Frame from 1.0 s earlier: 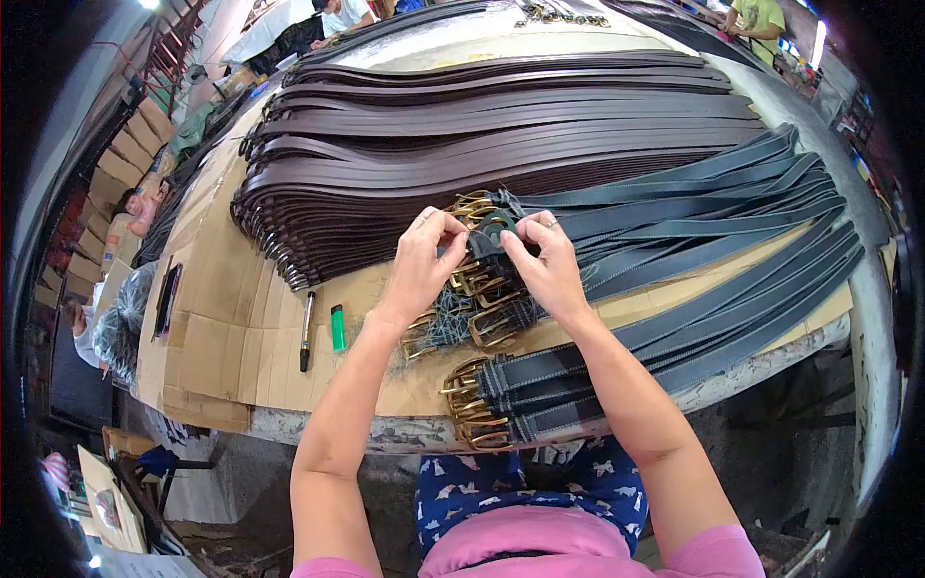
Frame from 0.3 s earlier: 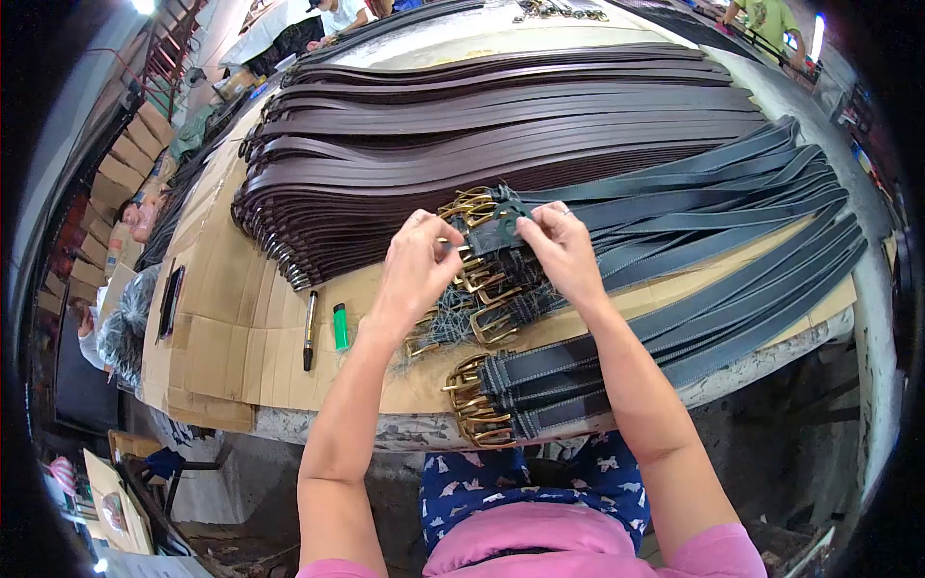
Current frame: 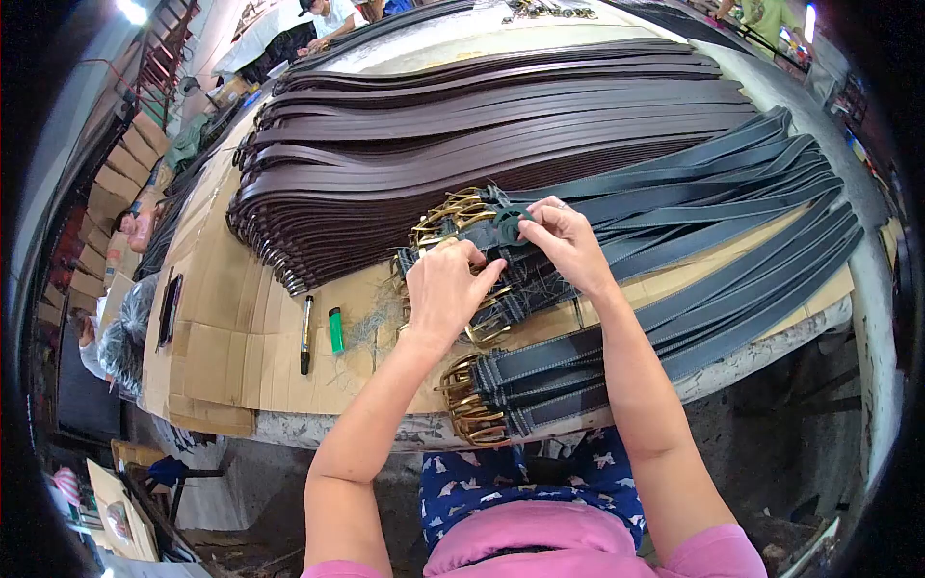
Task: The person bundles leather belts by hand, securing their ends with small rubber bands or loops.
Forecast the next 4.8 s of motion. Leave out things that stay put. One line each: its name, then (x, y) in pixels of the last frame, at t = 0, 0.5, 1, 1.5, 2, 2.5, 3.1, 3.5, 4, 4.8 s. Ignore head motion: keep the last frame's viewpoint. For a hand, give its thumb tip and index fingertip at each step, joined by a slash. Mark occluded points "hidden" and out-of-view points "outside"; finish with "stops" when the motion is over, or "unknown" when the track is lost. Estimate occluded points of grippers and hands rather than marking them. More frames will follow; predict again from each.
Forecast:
green spiral coil: (510, 225) (511, 235) (508, 236) (517, 221) (517, 218) (509, 224) (504, 231) (505, 225) (488, 246) (545, 200)
dark teal belt with brass buckle: (650, 188) (658, 196) (658, 198) (661, 190) (667, 189) (660, 194) (656, 198) (654, 196) (647, 205) (699, 189)
left hand: (500, 268)/(477, 263) (479, 250)/(471, 259) (468, 227)/(461, 233) (472, 235)/(462, 234) (481, 243)/(463, 236) (479, 248)/(463, 248) (478, 243)/(466, 244) (469, 241)/(458, 243) (458, 251)/(454, 248) (487, 272)/(486, 244)
right hand: (522, 223)/(525, 235) (516, 239)/(531, 249) (516, 238)/(529, 245) (526, 221)/(535, 237) (525, 220)/(538, 233) (516, 225)/(526, 235) (509, 234)/(523, 237) (510, 231)/(522, 239) (496, 252)/(512, 257) (551, 201)/(542, 203)

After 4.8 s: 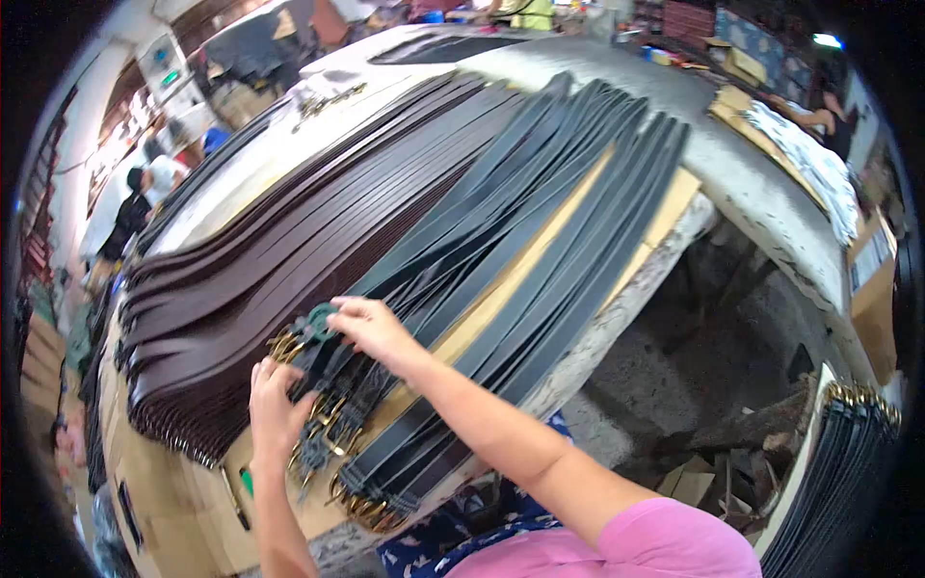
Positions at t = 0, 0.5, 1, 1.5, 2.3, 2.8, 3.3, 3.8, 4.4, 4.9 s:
green spiral coil: (321, 321) (523, 121) (568, 145) (594, 160) (333, 419) outside outside outside outside hidden
dark teal belt with brass buckle: (441, 231) (427, 272) (428, 381) (518, 360) (526, 362) (526, 362) (526, 362) (526, 362) (526, 362) (540, 359)
bunch of dark teal belts with brass buckles: (546, 311) (546, 311) (546, 311) (546, 311) (546, 311) (546, 311) (546, 311) (546, 311) (546, 311) (545, 340)
left hand: (310, 399)/(296, 379) (259, 499)/(241, 462) (331, 520)/(301, 482) (406, 499)/(379, 471) (463, 551)/(445, 544) (449, 537)/(446, 538) (439, 535)/(442, 531) outside (415, 464)/(384, 410) (417, 482)/(392, 437)
right hand: (328, 317)/(329, 319) (530, 126)/(524, 124) (669, 16)/(657, 13) (609, 162)/(605, 161) (341, 414)/(330, 400) (247, 577)/(244, 569) (248, 576)/(247, 568) (314, 573)/(306, 563) (449, 496)/(446, 496) (443, 490)/(443, 497)

